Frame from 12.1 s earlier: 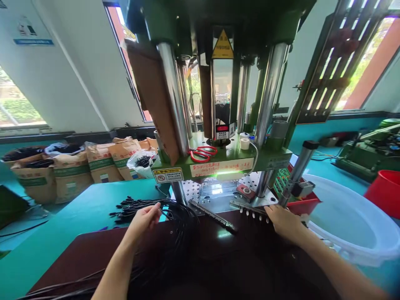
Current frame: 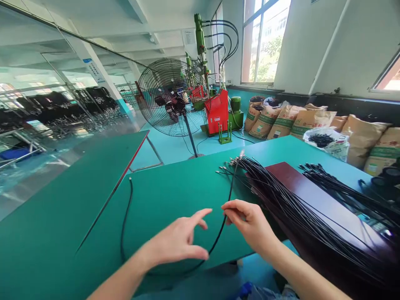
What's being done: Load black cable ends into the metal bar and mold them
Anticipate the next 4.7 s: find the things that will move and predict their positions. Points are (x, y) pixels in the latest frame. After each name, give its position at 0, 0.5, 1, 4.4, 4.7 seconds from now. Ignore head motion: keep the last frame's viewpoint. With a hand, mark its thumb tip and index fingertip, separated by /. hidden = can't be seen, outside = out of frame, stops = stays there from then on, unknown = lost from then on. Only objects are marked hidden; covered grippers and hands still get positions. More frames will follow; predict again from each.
single black cable: (164, 274) (185, 241) hidden (189, 216) (189, 216)
bunch of black cables with metal ends: hidden hidden hidden (282, 250) (288, 220)
left hand: (201, 251)/(208, 214) (180, 189)/(176, 192) (291, 257)/(296, 247) (259, 177)/(261, 181) (265, 143)/(266, 143)
right hand: (227, 208)/(220, 212) (311, 287)/(286, 257) unknown

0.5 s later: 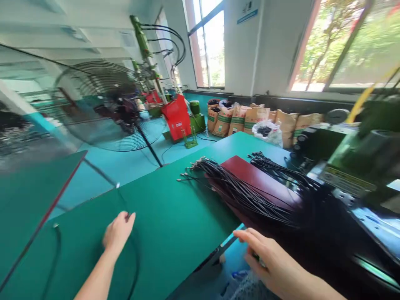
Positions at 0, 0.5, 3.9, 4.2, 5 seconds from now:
single black cable: (136, 271) hidden (139, 241) (139, 241) hidden
bunch of black cables with metal ends: hidden hidden (240, 232) (243, 204) (309, 254)
left hand: (134, 211)/(130, 216) (241, 236)/(244, 226) (215, 175)/(217, 177) (214, 142)/(216, 142) unknown
right hand: (251, 255)/(233, 239) outside unknown

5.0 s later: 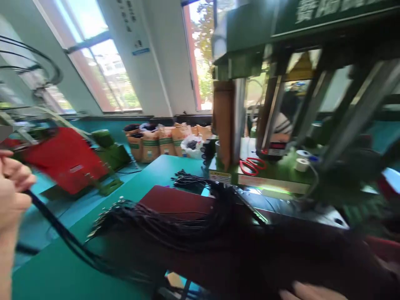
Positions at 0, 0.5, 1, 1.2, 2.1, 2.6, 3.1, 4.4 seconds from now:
long metal bar with slots: (251, 208) (251, 208) (251, 208) (251, 208) (251, 208) (251, 208) (251, 208) (359, 283)
bunch of black cables with metal ends: (217, 248) (262, 259) (282, 280) (284, 279) (293, 273) (303, 280) (283, 265) outside

